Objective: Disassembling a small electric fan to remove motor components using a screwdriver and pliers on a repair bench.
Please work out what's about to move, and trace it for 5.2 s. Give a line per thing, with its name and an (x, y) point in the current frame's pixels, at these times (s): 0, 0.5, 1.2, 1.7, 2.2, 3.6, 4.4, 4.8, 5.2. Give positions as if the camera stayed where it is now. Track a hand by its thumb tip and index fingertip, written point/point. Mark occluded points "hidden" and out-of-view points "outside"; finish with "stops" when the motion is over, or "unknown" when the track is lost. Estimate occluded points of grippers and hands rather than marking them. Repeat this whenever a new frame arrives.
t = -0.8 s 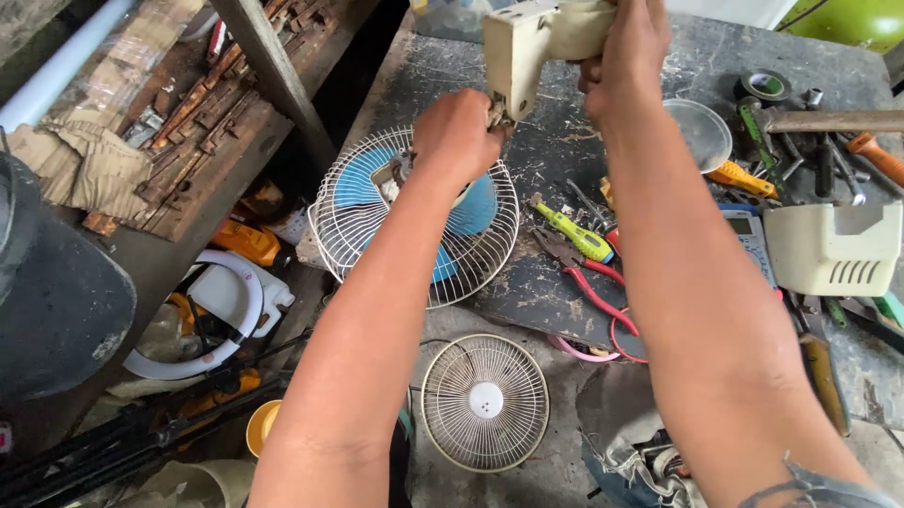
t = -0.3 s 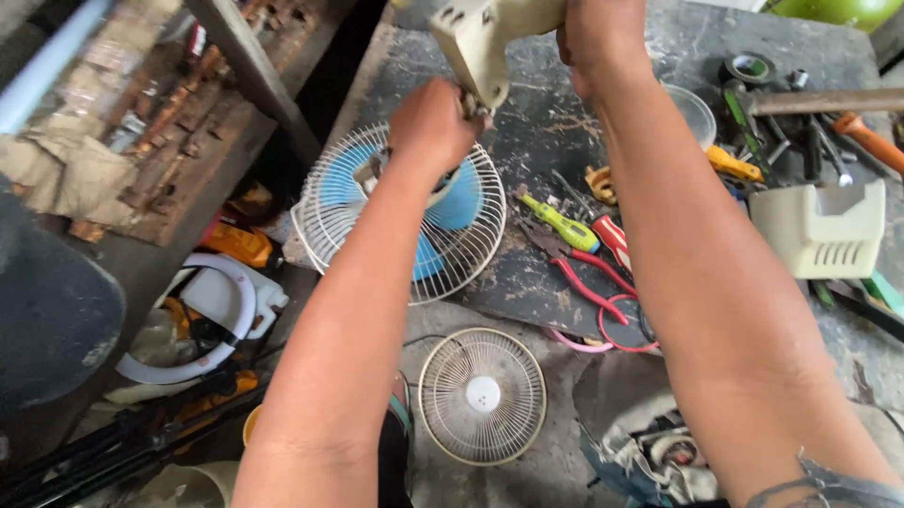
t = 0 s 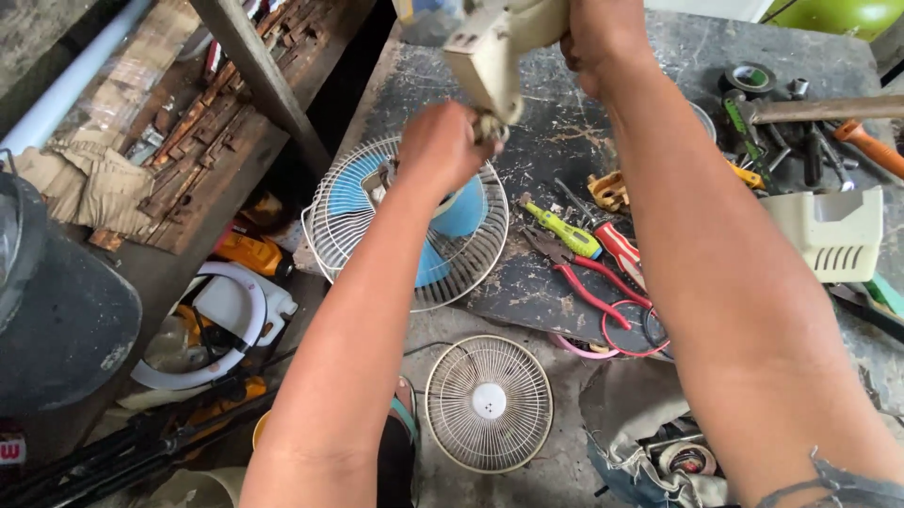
cream plastic fan mounting base: (508, 35) (537, 49) (563, 52) (558, 92) (516, 74) stops
long metal pivot bolt: hidden hidden (660, 15) (638, 46) (619, 72) (699, 56) (500, 108) (575, 87) (749, 80)
left hand: (497, 154)/(481, 150) (506, 154)/(488, 123) (497, 146)/(492, 133) (496, 141)/(488, 128) (498, 143)/(493, 129) (493, 124)/(492, 125) (490, 154)/(499, 103) (485, 158)/(495, 111) (504, 149)/(499, 129)
right hand: outside/(590, 10) outside/(594, 4) (634, 19)/(623, 23) (614, 61)/(600, 86) (597, 87)/(640, 67) (691, 66)/(686, 49) (501, 128)/(500, 119) (557, 114)/(556, 105) (738, 100)/(733, 86)

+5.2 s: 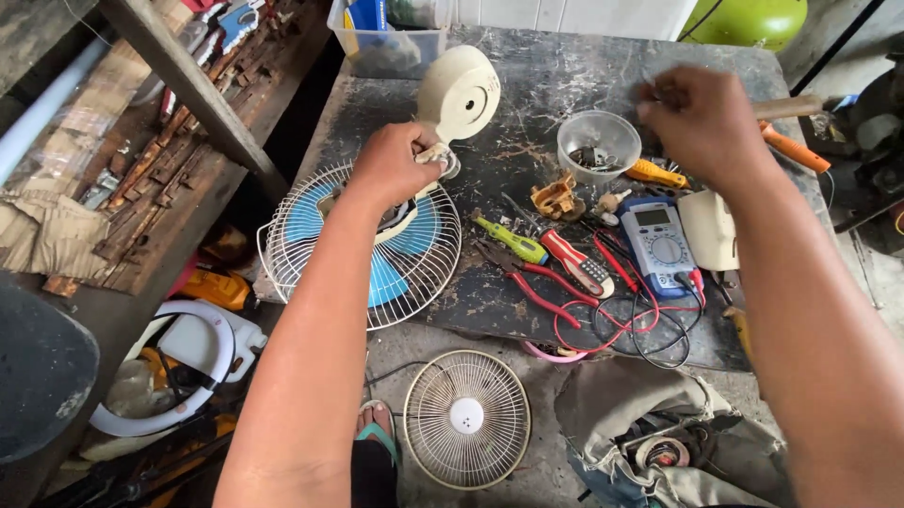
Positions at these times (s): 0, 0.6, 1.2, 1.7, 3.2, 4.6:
fan head with blue blades, wire guard and motor: (363, 240) (379, 239) (385, 243) (361, 239) (351, 243) (403, 250)
cream plastic fan mounting base: (456, 96) (456, 96) (456, 96) (456, 96) (466, 118) (464, 105)
long metal pivot bolt: (651, 92) (639, 199) (631, 288) (623, 288) hidden (528, 280)
left hand: (444, 166)/(439, 148) (437, 163)/(433, 139) (432, 159)/(443, 147) (454, 241)/(464, 211) (366, 252)/(299, 186) (410, 260)/(346, 184)
right hand: (644, 109)/(639, 97) (644, 210)/(635, 192) (626, 295)/(617, 272) (638, 301)/(619, 283) (449, 153)/(451, 184) (532, 296)/(535, 265)

